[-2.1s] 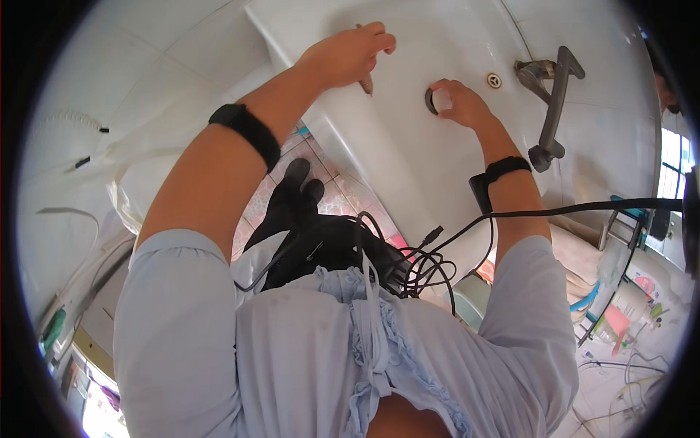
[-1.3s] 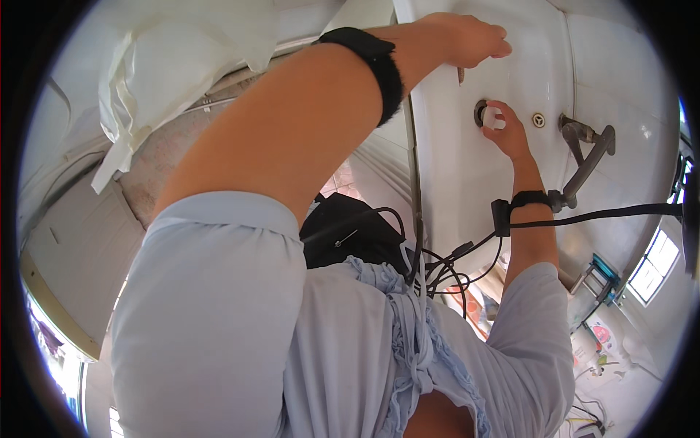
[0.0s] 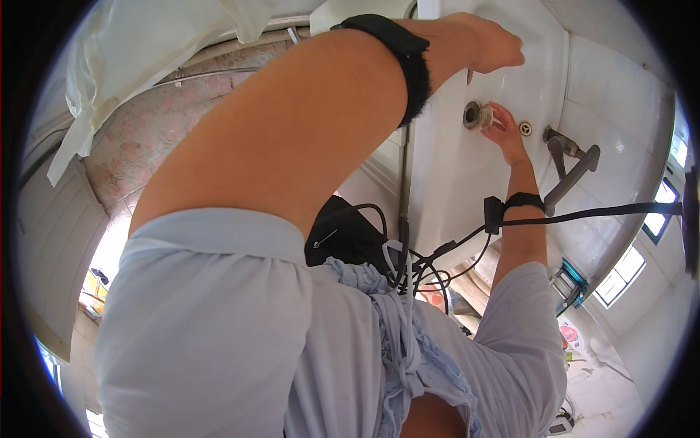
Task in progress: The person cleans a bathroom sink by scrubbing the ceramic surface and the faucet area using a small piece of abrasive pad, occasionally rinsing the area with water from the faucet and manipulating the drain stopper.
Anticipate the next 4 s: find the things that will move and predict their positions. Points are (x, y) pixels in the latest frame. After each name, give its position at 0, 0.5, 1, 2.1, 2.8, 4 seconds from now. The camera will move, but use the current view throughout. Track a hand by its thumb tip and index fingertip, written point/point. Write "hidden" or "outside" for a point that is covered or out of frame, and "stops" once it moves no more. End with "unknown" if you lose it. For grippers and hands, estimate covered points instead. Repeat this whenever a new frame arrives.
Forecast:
white round drain stopper: (488, 117) (487, 118) (480, 117) (476, 117) (468, 114) (469, 115)
small brown abrasive pad: (469, 77) (472, 76) hidden (466, 77) (455, 77) (452, 74)
right hand: (486, 127)/(489, 104) (483, 130)/(486, 105) (476, 130)/(478, 104) (480, 113)/(487, 99) (468, 127)/(468, 123) (473, 112)/(484, 109)

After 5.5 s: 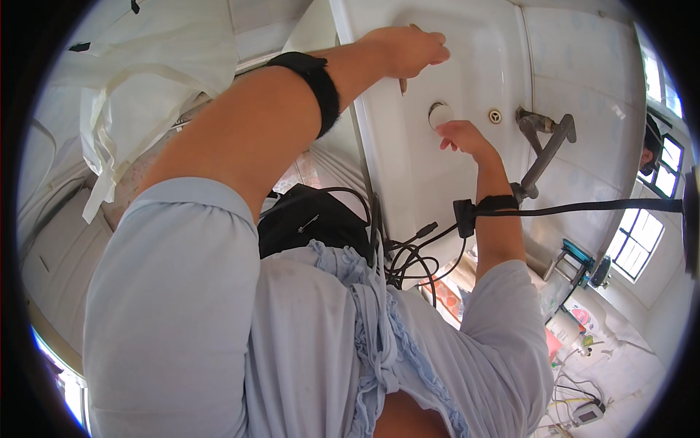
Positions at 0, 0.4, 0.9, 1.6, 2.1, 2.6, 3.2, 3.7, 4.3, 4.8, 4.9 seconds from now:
white round drain stopper: (441, 116) (442, 114) (445, 116) (443, 117) (443, 114) (440, 116) (441, 117) (442, 115) (448, 115) (461, 116) (462, 116)
left hand: (409, 60)/(426, 63) (411, 56)/(426, 60) (416, 57)/(430, 59) (411, 58)/(427, 60) (411, 56)/(429, 58) (408, 60)/(426, 62) (411, 57)/(426, 60) (424, 58)/(434, 60) (421, 56)/(436, 59) (451, 52)/(453, 50) (450, 56)/(452, 54)
right hand: (443, 134)/(441, 133) (440, 125)/(443, 104) (440, 116)/(456, 100) (440, 120)/(449, 121) (442, 119)/(451, 120) (437, 121)/(450, 121) (441, 126)/(452, 117) (436, 115)/(452, 114) (441, 121)/(452, 105) stops

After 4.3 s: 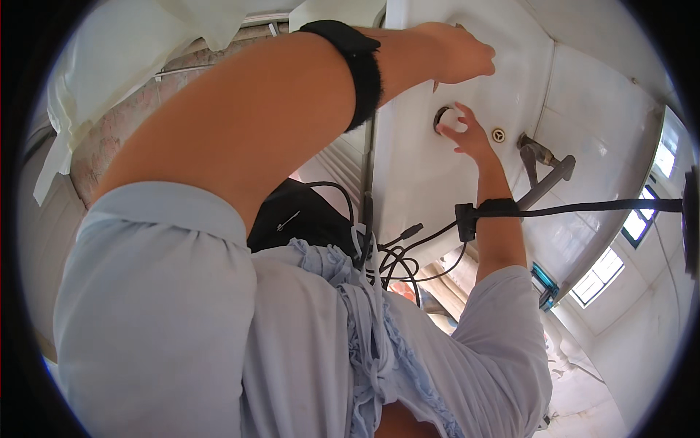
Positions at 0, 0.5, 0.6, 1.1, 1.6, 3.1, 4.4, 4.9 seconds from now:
white round drain stopper: (450, 120) (462, 124) (463, 124) (458, 124) (450, 120) (455, 122) (463, 129) (463, 129)
left hand: (454, 60)/(467, 67) (486, 66)/(486, 64) (482, 69)/(482, 67) (471, 67)/(476, 70) (467, 66)/(472, 67) (475, 66)/(475, 64) stops
right hand: (442, 125)/(455, 111) (443, 129)/(456, 107) (444, 128)/(459, 109) (455, 117)/(467, 115) (446, 118)/(458, 121) (445, 135)/(462, 115) (463, 139)/(469, 119) (462, 139)/(470, 120)

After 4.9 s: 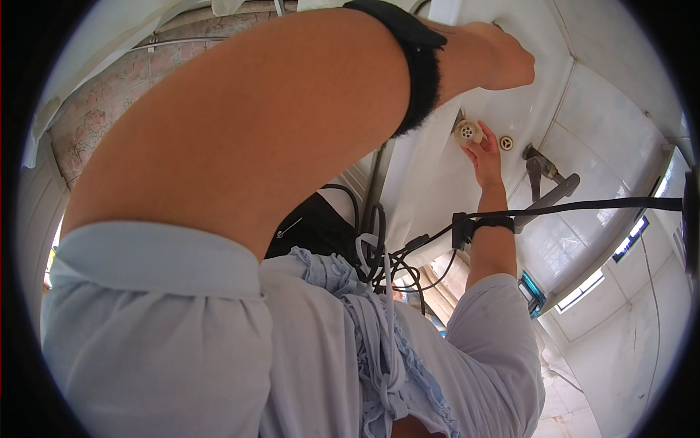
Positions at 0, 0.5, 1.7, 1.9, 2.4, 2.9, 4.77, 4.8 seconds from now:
white round drain stopper: (469, 131) (467, 129) (464, 124) (462, 126) (463, 127) (459, 123) (449, 121) (448, 120)
left hand: (505, 72)/(505, 71) (500, 74)/(504, 74) (505, 77)/(506, 72) (500, 77)/(502, 77) (505, 78)/(507, 73) (495, 75)/(502, 75) (477, 62)/(489, 68) (477, 61)/(490, 68)
right hand: (468, 141)/(477, 123) (464, 136)/(475, 117) (452, 135)/(468, 108) (452, 137)/(465, 106) (450, 136)/(463, 107) (444, 135)/(461, 107) (439, 113)/(447, 123) (437, 112)/(446, 123)

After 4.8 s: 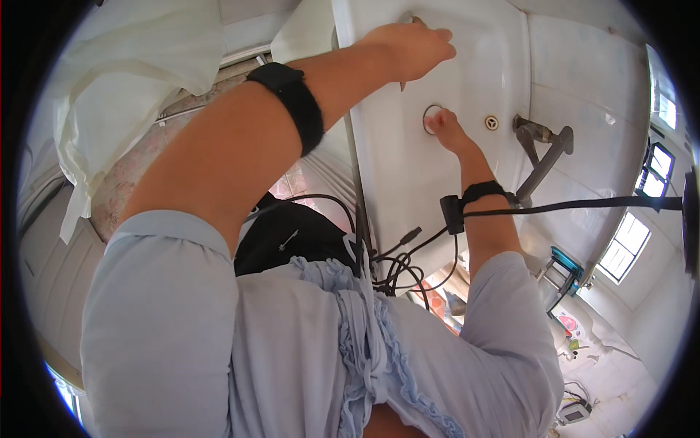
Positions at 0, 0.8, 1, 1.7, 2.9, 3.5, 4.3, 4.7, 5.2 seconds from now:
white round drain stopper: (433, 120) (435, 121) (434, 120) (435, 118) (486, 163) stops
small brown abrasive pad: (402, 85) (403, 88) (401, 86) (405, 80) (386, 63) (386, 69) (386, 84) (387, 76) (384, 77)
dark gray swivel faucet: (545, 164) (545, 164) (545, 164) (545, 164) (545, 164) (547, 158) (539, 106) (526, 121) (533, 130)
left hand: (416, 57)/(433, 58) (417, 59)/(429, 61) (414, 56)/(426, 60) (415, 52)/(426, 55) (403, 40)/(419, 42) (405, 44)/(418, 46) (399, 62)/(411, 62) (403, 53)/(412, 56) (401, 55)/(411, 55)
right hand: (422, 116)/(435, 124) (424, 118)/(435, 128) (424, 119)/(436, 126) (429, 128)/(438, 103) (542, 161)/(527, 148) (487, 181)/(505, 166) (487, 82)/(485, 84) (474, 137)/(481, 129) (488, 146)/(484, 140)

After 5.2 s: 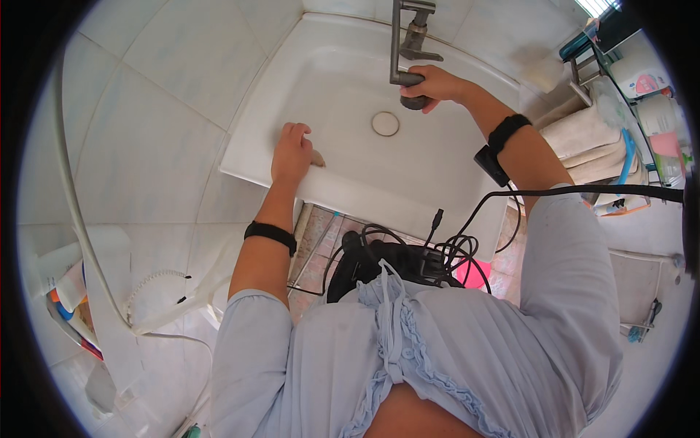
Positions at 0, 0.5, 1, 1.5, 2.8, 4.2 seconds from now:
small brown abrasive pad: (316, 158) (322, 164) (325, 132) (361, 100) (336, 107) (389, 132)
dark gray swivel faucet: (396, 39) (374, 38) (372, 30) (367, 18) stops
left hand: (303, 140)/(307, 132) (308, 146)/(312, 138) (312, 122)/(309, 106) (342, 99)/(343, 82) (335, 87)/(345, 91) (388, 98)/(403, 108)
right hand: (403, 91)/(406, 86) (359, 75)/(366, 82) (362, 68)/(365, 84) (408, 107)/(404, 104) (404, 118)/(405, 115) (378, 117)/(372, 115)

